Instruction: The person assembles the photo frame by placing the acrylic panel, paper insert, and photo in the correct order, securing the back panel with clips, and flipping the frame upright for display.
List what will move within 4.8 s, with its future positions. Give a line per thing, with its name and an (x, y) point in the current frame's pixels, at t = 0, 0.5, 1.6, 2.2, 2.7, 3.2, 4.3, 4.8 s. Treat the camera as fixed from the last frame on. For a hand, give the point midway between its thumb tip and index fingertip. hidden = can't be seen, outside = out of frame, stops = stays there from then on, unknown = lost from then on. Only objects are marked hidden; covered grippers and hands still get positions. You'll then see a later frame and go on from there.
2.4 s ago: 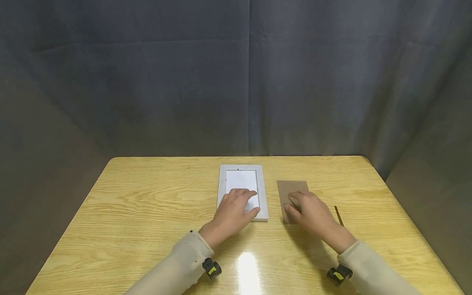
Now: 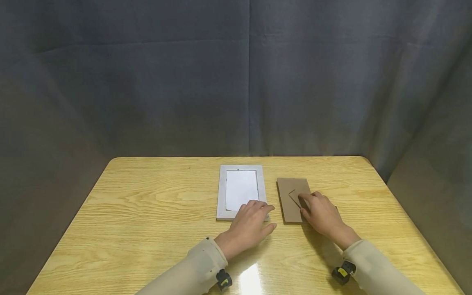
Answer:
brown back panel with stand: (294, 199) (294, 195) (290, 195) (288, 196) (287, 197) (285, 196) (264, 197) (256, 196)
left hand: (273, 212) (272, 209) (259, 200) (239, 199) (230, 199) (231, 200) (232, 205) (232, 205)
right hand: (298, 199) (297, 195) (293, 195) (292, 196) (291, 197) (289, 196) (269, 197) (261, 195)

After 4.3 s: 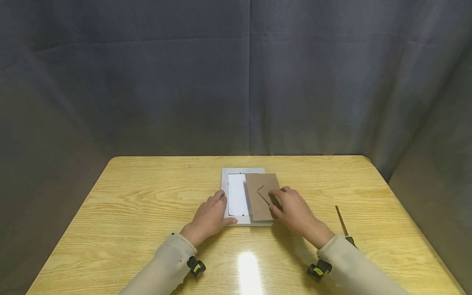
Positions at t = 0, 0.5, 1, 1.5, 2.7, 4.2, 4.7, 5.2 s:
brown back panel with stand: (264, 197) (256, 195) (251, 194) (249, 194) (245, 193) stops
right hand: (269, 196) (261, 195) (256, 195) (253, 195) (249, 196) stops

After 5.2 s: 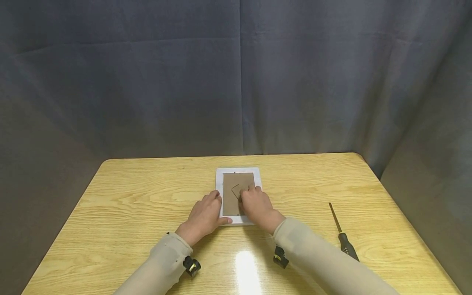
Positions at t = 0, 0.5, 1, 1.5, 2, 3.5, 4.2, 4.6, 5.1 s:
right hand: (243, 198) (244, 199) (243, 199) (243, 200) (244, 200) (248, 194) (267, 198) (282, 203) (299, 213)

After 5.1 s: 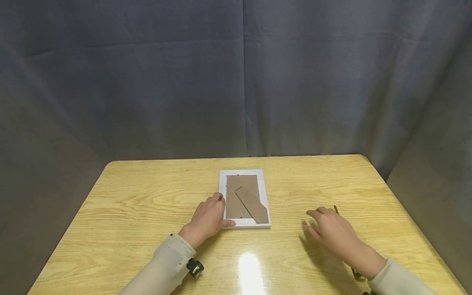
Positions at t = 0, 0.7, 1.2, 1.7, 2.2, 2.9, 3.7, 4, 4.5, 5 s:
black-handled screwdriver: (338, 213) (338, 213) (346, 234) (346, 234) (339, 233) (338, 222) (332, 221) (330, 222) (328, 220) (319, 214)
right hand: (303, 216) (327, 226) (337, 236) (340, 237) (339, 235) (337, 229) (333, 229) (331, 230) (328, 232) (320, 224)

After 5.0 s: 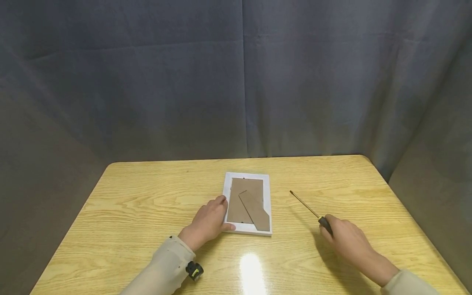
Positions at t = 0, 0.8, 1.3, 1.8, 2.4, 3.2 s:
black-handled screwdriver: (319, 217) (301, 212) (299, 211) (292, 208) (280, 202) (267, 192)
right hand: (321, 226) (305, 219) (300, 216) (293, 213) (281, 207) (269, 197)

